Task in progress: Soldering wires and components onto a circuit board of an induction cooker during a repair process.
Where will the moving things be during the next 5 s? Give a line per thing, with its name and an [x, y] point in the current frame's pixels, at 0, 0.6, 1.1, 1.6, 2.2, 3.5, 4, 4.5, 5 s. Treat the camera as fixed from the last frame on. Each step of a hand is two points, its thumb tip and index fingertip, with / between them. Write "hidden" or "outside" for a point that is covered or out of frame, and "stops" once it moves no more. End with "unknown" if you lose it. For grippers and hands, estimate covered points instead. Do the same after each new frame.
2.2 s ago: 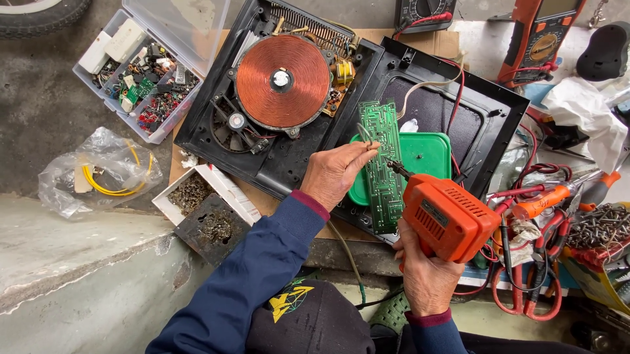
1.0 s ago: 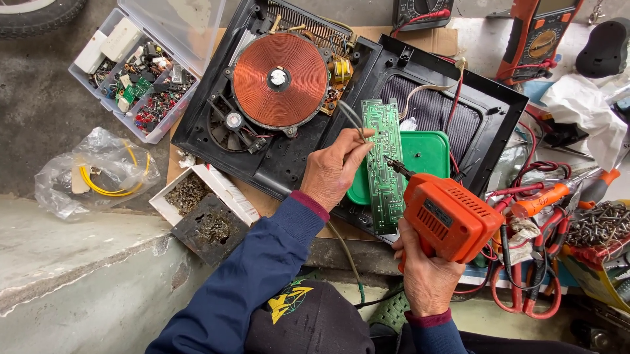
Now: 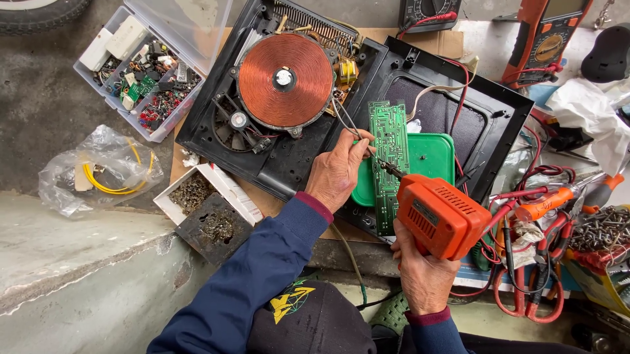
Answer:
orange soldering gun: [439, 216] [437, 216] [437, 217] [438, 217] [439, 218] [458, 222] [465, 222] [468, 222] [475, 224]
looped solder wire: [345, 118] [349, 119] [352, 122] [350, 121] [379, 139] [389, 143] [382, 141] stops
left hand: [363, 146]/[368, 140] [365, 147]/[369, 143] [367, 147]/[369, 144] [367, 147]/[369, 143] [376, 156]/[373, 149] [381, 158]/[384, 148] [376, 157]/[379, 147] stops
right hand: [399, 228]/[416, 214] [398, 228]/[416, 212] [397, 229]/[416, 213] [397, 230]/[416, 215] [398, 230]/[416, 215] [413, 228]/[449, 206] [416, 228]/[438, 216] [417, 227]/[438, 215] [423, 227]/[441, 216]

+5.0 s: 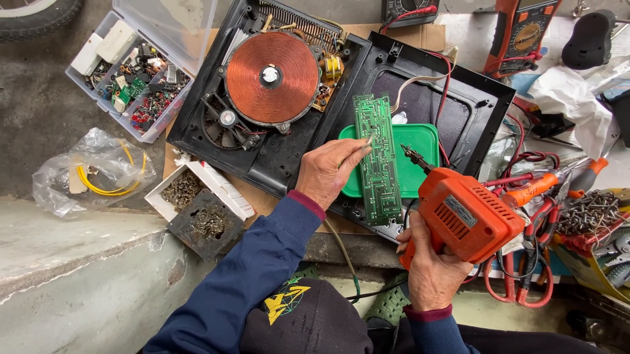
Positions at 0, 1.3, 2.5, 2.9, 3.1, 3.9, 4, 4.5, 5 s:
orange soldering gun: [465, 214] outside outside outside stops
long green and brown circuit board: [378, 159] [378, 159] [378, 159] [392, 146] [392, 142] [597, 195] [588, 221] [573, 213] [521, 320]
looped solder wire: [371, 139] [344, 164] stops
tiny electronic component: hidden hidden hidden hidden hidden [424, 125] [424, 125] [423, 122] [445, 266]
left hand: [365, 155]/[368, 144] [327, 150]/[323, 144] [377, 138]/[367, 140] [382, 146]/[375, 146] [385, 142]/[380, 143] [411, 137]/[413, 128] [413, 139]/[414, 125] [418, 129]/[417, 124] [429, 271]/[427, 252]
right hand: [415, 220]/[432, 208] outside outside [419, 166]/[435, 140] [386, 161]/[422, 127] [539, 197]/[559, 157] [552, 223]/[546, 173] [553, 222]/[532, 172] [527, 282]/[485, 228]

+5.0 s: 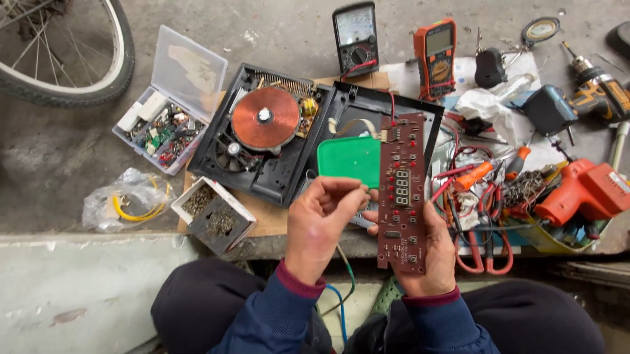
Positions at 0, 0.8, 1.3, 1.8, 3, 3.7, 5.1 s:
long green and brown circuit board: [402, 193] [344, 240] [396, 127] [334, 144] [357, 138] stops
black multimeter probe: [403, 159] [403, 159] [403, 159] [403, 159] [408, 154] [592, 258] [442, 190]
red multimeter probe: [442, 189] [442, 189] [442, 189] [442, 189] [442, 189] [442, 189] [443, 166]
tiny electronic component: [366, 188] [344, 227] [330, 216] [311, 179] hidden hidden hidden
left hand: [360, 198]/[358, 187] [343, 243]/[339, 219] [329, 225]/[327, 215] [310, 185]/[309, 182] [373, 218]/[373, 218] [406, 230]/[406, 228] [408, 251]/[407, 247]
right hand: [429, 204]/[401, 181] [378, 245]/[362, 236] [387, 165]/[406, 138] [337, 166]/[358, 140] [402, 165]/[408, 173] [580, 277]/[566, 246] [450, 172]/[438, 169]

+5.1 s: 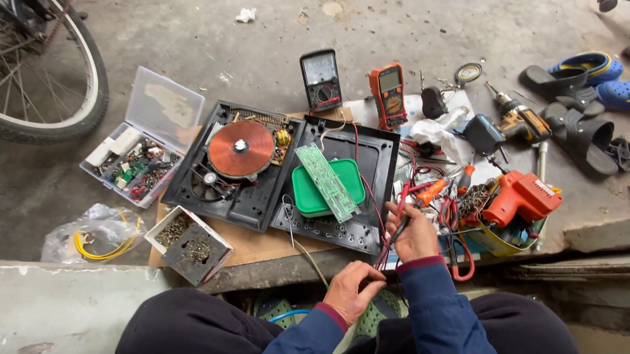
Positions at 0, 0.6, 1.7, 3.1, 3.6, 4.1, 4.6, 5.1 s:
black multimeter probe: [404, 224] [396, 266] [381, 278] [377, 247] [371, 259] [369, 262] [373, 263] [378, 275]
red multimeter probe: [402, 202] [368, 242] [349, 254] hidden hidden hidden [353, 294] [344, 277]
tiny electronic component: hidden [335, 220] [333, 224] [348, 231] [354, 239] [355, 245] [358, 249] [359, 244]
left hand: [380, 286]/[379, 282] [325, 234]/[328, 222] [327, 236]/[331, 222] [347, 245]/[340, 222] [351, 245]/[343, 222] [352, 248]/[346, 226] [352, 254]/[350, 247] [352, 248]/[358, 242]
right hand: [408, 207]/[398, 205] [382, 271]/[374, 260] [364, 281]/[357, 266] [378, 256]/[376, 232] [363, 259]/[362, 238] [363, 256]/[358, 240] [370, 252]/[365, 239] [374, 257]/[370, 243]

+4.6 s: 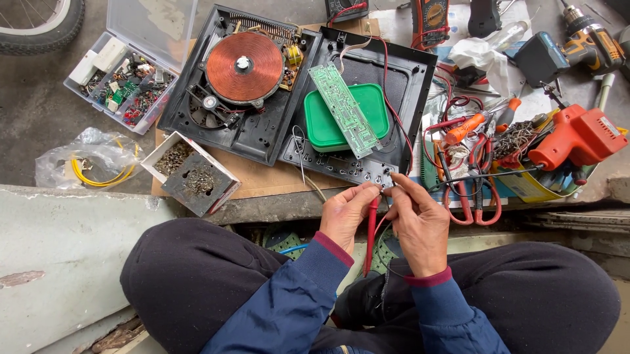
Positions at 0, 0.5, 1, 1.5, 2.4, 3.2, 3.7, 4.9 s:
black multimeter probe: [398, 202] [401, 214] [399, 214] [399, 215] [396, 202] stops
red multimeter probe: [371, 231] [363, 214] [355, 196] [357, 196] [336, 214] [354, 200] stops
right hand: [396, 189]/[392, 175] [400, 195]/[396, 180] [396, 196]/[392, 181] [395, 195]/[390, 182] [391, 198]/[384, 183] stops

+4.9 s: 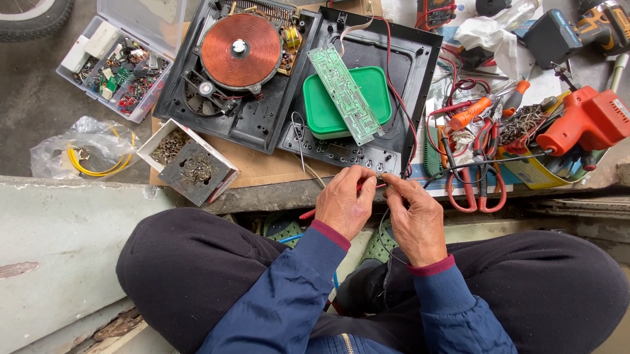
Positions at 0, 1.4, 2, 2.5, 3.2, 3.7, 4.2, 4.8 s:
left hand: [372, 181]/[372, 180] [373, 183]/[367, 191] [373, 184]/[368, 193] [373, 185]/[368, 193] [375, 195]/[375, 190] [377, 194]/[372, 188] [374, 183]/[368, 175] [376, 184]/[369, 177]
right hand: [391, 190]/[383, 175] [390, 200]/[384, 183] [389, 201]/[384, 185] [390, 201]/[384, 185] [394, 198]/[390, 181] [391, 197]/[389, 182] [399, 186]/[393, 168] [396, 187]/[388, 171]

